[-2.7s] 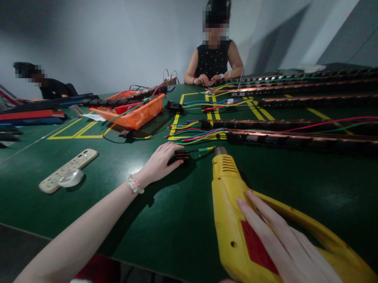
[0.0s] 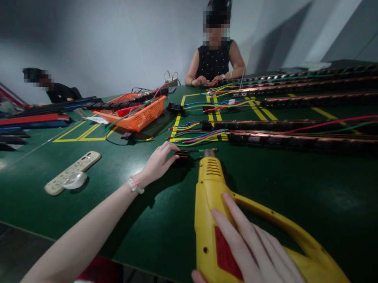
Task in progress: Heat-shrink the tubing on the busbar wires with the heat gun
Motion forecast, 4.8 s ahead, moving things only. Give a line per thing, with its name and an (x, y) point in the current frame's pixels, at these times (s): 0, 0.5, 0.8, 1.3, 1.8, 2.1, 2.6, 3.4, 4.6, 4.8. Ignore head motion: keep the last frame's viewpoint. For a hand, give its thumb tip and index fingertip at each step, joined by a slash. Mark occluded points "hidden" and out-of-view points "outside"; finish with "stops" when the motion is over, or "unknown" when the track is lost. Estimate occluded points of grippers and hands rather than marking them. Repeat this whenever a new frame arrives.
yellow heat gun: (219, 211) (200, 213) (201, 214) (210, 213) (232, 209) (227, 210) (199, 214) (198, 216) (224, 210) (224, 211)
left hand: (178, 156)/(180, 152) (179, 156)/(180, 153) (178, 156)/(179, 154) (176, 158)/(182, 149) (182, 161)/(182, 155) (182, 160)/(180, 156) (181, 158)/(182, 155) (184, 159)/(184, 158) stops
right hand: (203, 255)/(216, 207) (189, 267)/(195, 212) (188, 267)/(194, 212) (200, 269)/(205, 211) (227, 254)/(233, 209) (216, 258)/(226, 210) (208, 247)/(193, 217) (195, 267)/(192, 217) (216, 258)/(226, 212) (213, 257)/(225, 212)

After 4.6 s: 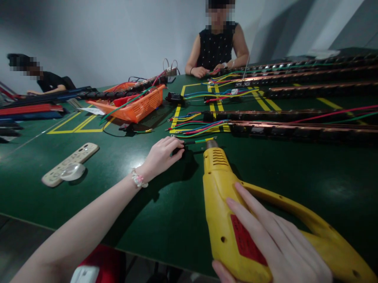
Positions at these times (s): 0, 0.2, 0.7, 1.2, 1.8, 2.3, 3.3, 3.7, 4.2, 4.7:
yellow heat gun: (229, 200) (229, 201) (208, 203) (206, 205) (205, 204) (237, 199) (242, 208) (239, 204) (208, 199) (214, 202)
black connector with green wire: (180, 145) (181, 146) (186, 146) (186, 147) (183, 149) (182, 149) (189, 147) (189, 147) (185, 149) (184, 148)
left hand: (183, 151)/(183, 150) (183, 150)/(183, 150) (186, 151)/(187, 150) (177, 151)/(189, 147) (171, 149)/(190, 146) (171, 151)/(189, 147) (186, 154)/(188, 149) (189, 153)/(189, 139) (189, 154)/(190, 143) (189, 154)/(193, 142)
right hand: (219, 246)/(231, 202) (217, 245)/(230, 202) (184, 254)/(203, 204) (184, 259)/(197, 205) (185, 256)/(200, 204) (233, 244)/(241, 199) outside (232, 248)/(253, 193) (196, 266)/(212, 186) outside/(214, 195)

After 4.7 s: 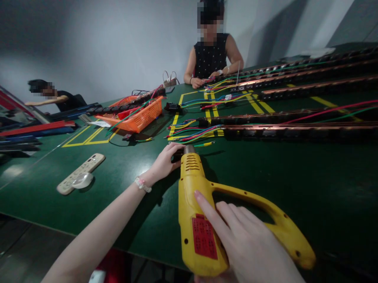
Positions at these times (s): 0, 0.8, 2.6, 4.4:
yellow heat gun: (199, 200) (232, 201) (213, 207) (208, 210)
right hand: (196, 280)/(199, 194) (241, 246)/(237, 197) (233, 246)/(224, 202) (228, 249)/(217, 207)

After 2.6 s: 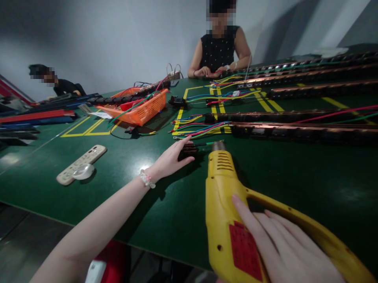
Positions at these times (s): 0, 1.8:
left hand: (192, 159)/(194, 136) (188, 151)/(196, 146)
right hand: (246, 247)/(239, 201) (241, 249)/(231, 206)

